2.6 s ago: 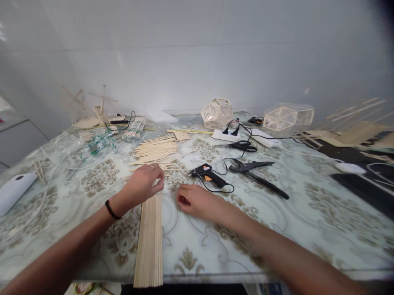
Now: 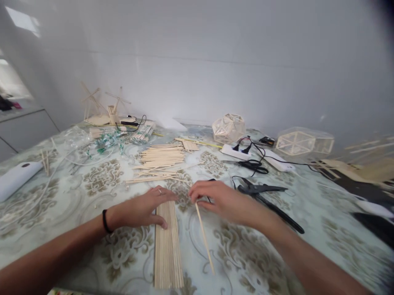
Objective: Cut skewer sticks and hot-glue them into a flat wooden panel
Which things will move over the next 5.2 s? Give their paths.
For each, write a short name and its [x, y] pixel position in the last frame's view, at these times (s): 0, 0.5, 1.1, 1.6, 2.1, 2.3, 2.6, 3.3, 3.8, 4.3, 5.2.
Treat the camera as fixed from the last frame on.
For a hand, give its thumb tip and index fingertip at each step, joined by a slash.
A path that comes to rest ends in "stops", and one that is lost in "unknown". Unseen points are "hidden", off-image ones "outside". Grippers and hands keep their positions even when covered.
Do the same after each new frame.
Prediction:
black hot glue gun: [211, 181] [211, 181] [211, 181] [211, 181] [211, 181] [211, 181] [211, 181] [211, 181] [211, 181] [211, 186] [210, 237]
flat panel of wooden skewers: [167, 240] [168, 239] [168, 240] [168, 240] [168, 239] [168, 239] [168, 242] [167, 247] [170, 232] [168, 237] [169, 239]
single wooden skewer: [204, 236] [179, 240] [180, 240] [180, 242] [180, 240] [180, 241] [180, 244] [178, 245] hidden hidden hidden
left hand: [169, 230]/[180, 201] [168, 230]/[180, 199] [169, 229]/[179, 198] [171, 229]/[180, 202] [170, 227]/[180, 193] [170, 227]/[180, 195] [171, 227]/[177, 222] [180, 247]/[180, 225] [179, 231]/[178, 223] [177, 236]/[181, 226] [178, 238]/[180, 230]
right hand: [196, 201]/[192, 207] [181, 224]/[176, 212] [180, 239]/[178, 216] [183, 283]/[168, 213] [181, 286]/[168, 214] [180, 287]/[167, 215] [180, 284]/[164, 214] [178, 287]/[183, 240] [217, 181]/[221, 185] [212, 198]/[218, 196] [212, 261]/[202, 245]

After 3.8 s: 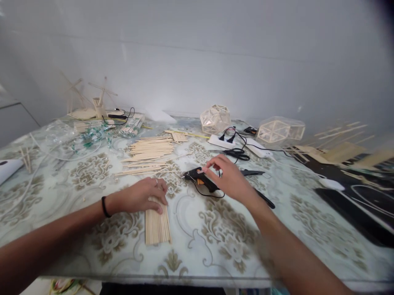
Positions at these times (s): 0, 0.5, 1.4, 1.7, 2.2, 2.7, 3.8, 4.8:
black hot glue gun: [199, 175] [196, 174] [192, 217] [191, 227] [190, 231] [189, 235] [189, 230] [188, 225]
flat panel of wooden skewers: [157, 216] [157, 221] stops
right hand: [202, 169]/[206, 172] [198, 184]/[204, 182] [195, 238]/[188, 226] [189, 253]/[197, 235] [187, 255]/[198, 237] [185, 262]/[198, 241] [184, 251]/[198, 237] [182, 245]/[194, 234]

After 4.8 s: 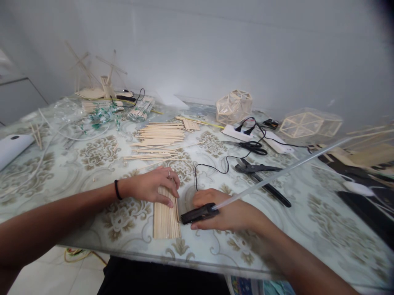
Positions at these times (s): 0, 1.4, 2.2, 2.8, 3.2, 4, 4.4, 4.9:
black hot glue gun: [200, 214] [199, 209] [200, 208] [200, 208] [199, 207] [198, 204] [197, 202] [197, 199]
left hand: [175, 209]/[177, 202] [175, 208]/[177, 202] [175, 208]/[177, 202] [175, 208]/[177, 202] [175, 208]/[176, 202] [175, 210]/[177, 198] [177, 209]/[178, 195] [177, 210]/[174, 189]
right hand: [191, 231]/[203, 222] [192, 219]/[199, 217] [191, 221]/[201, 218] [190, 221]/[200, 216] [190, 219]/[198, 215] [189, 214]/[196, 214] [187, 210]/[196, 212] [186, 206]/[200, 209]

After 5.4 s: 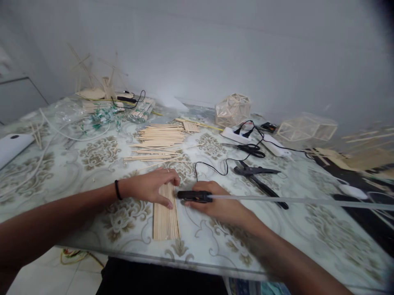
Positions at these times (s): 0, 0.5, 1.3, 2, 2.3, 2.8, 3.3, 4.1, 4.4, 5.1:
black hot glue gun: [195, 196] [194, 194] [194, 193] [193, 189] [192, 187] [191, 181] [189, 178] [190, 178] [189, 176] [188, 173]
left hand: [178, 209]/[176, 189] [172, 198]/[176, 184] [173, 183]/[176, 187] [170, 178]/[176, 181] [170, 177]/[176, 181] [168, 178]/[175, 179] [167, 177]/[176, 176] [167, 176]/[176, 177] [167, 176]/[176, 176] [166, 177]/[175, 167]
right hand: [186, 202]/[192, 204] [184, 199]/[189, 202] [184, 198]/[191, 202] [182, 194]/[195, 198] [183, 191]/[194, 195] [183, 190]/[191, 187] [183, 190]/[182, 185] [184, 189]/[184, 184] [182, 186]/[187, 184] [180, 181]/[184, 179]

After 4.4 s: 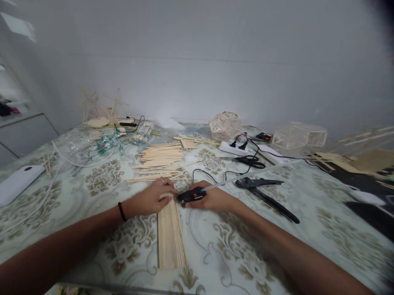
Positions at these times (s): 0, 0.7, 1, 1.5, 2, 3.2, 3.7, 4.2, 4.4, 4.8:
left hand: [170, 196]/[179, 195] [169, 198]/[177, 187] [168, 198]/[176, 188] [169, 198]/[175, 188] [168, 198]/[175, 188] [171, 197]/[178, 192] stops
right hand: [185, 206]/[191, 203] [183, 201]/[187, 198] [182, 198]/[187, 197] [183, 200]/[185, 197] [187, 208]/[186, 201] [188, 210]/[189, 203] [188, 208]/[188, 202] [188, 210]/[189, 203] stops

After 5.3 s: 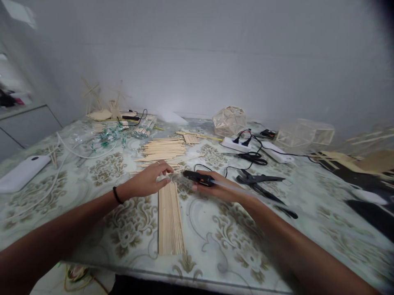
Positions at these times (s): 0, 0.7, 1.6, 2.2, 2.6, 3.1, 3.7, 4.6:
black hot glue gun: [199, 178] [191, 201] [188, 204] [195, 198] [211, 185] stops
left hand: [170, 179]/[172, 176] [169, 228]/[169, 194] [170, 228]/[167, 195] [169, 231]/[174, 213] [163, 234]/[175, 214] [162, 232]/[177, 214] [163, 231]/[176, 216] [170, 225]/[173, 196]
right hand: [189, 189]/[195, 187] [181, 228]/[191, 208] [183, 232]/[188, 207] [190, 213]/[194, 202] [217, 190]/[214, 181] [182, 227]/[176, 195] [180, 228]/[176, 198] [181, 228]/[176, 175]

